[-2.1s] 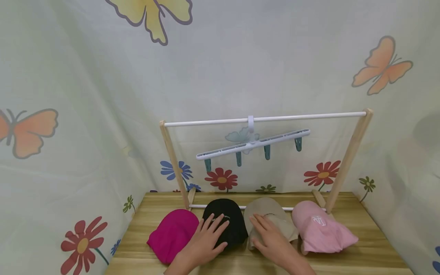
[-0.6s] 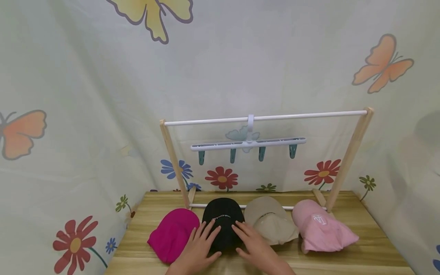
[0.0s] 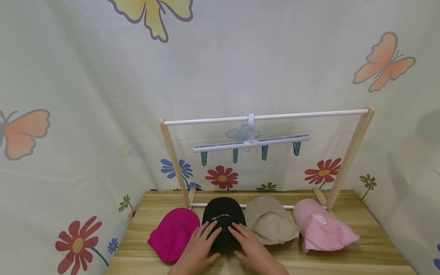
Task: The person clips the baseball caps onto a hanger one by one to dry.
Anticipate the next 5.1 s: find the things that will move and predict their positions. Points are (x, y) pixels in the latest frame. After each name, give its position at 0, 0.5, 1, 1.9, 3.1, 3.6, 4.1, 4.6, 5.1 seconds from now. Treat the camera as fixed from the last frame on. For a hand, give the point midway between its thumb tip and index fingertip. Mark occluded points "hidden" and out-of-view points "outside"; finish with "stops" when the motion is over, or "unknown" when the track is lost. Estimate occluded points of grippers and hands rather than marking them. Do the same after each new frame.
left hand: (225, 238) (223, 239) (222, 240) (222, 240) (225, 238) (224, 236) (223, 234) (222, 229) (223, 223)
right hand: (234, 236) (232, 236) (230, 235) (230, 235) (232, 233) (233, 231) (233, 229) (232, 226) (233, 218)

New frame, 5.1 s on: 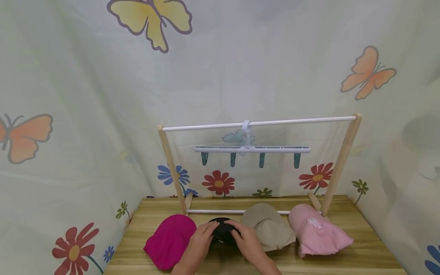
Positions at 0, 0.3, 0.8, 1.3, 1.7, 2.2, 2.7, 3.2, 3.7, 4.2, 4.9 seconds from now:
black baseball cap: (223, 231) (222, 232) (222, 232) (223, 233) (223, 233) (223, 232) (225, 231) (226, 231) (226, 230) (229, 226) (230, 225)
left hand: (220, 227) (218, 226) (217, 224) (217, 225) (217, 223) (217, 222) (218, 220) (219, 219) (221, 216) (224, 213) (225, 211)
right hand: (230, 222) (230, 223) (232, 222) (232, 221) (231, 219) (231, 217) (233, 216) (235, 215) (236, 213) (239, 211) (240, 209)

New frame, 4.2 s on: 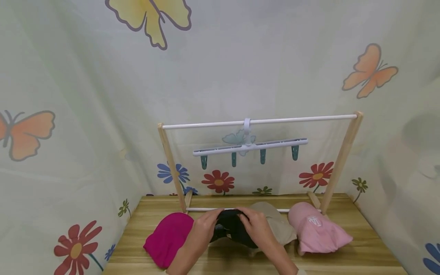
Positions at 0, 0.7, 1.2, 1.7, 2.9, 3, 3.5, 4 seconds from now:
black baseball cap: (230, 225) (230, 224) (231, 223) (233, 220) (237, 210) (237, 209) (239, 207) (241, 206)
left hand: (224, 212) (225, 210) (226, 209) (227, 205) (232, 197) (232, 196) (233, 194) (236, 193)
right hand: (239, 210) (240, 208) (241, 207) (242, 204) (247, 195) (247, 194) (249, 192) (251, 191)

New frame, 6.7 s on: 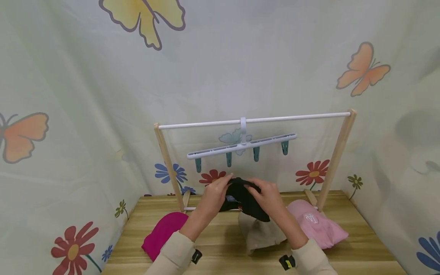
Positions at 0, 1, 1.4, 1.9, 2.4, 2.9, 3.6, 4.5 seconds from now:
left hand: (235, 179) (233, 179) (229, 181) (229, 179) (233, 178) (234, 171) (233, 154) (235, 153)

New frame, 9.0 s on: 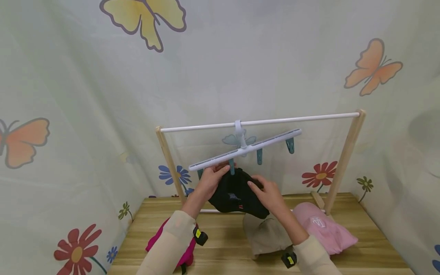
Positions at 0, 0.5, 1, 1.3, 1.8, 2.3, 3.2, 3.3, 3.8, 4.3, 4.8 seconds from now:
black baseball cap: (237, 192) (235, 190) (232, 183) stops
left hand: (233, 161) (225, 172) (209, 183) (207, 193) (220, 210) (224, 220) (218, 227) (216, 227) (209, 228) (200, 230) (191, 233)
right hand: (251, 179) (255, 180) (259, 188) (261, 197) (261, 210) (257, 218) (241, 225) (238, 225) (223, 231) (211, 243) (203, 249)

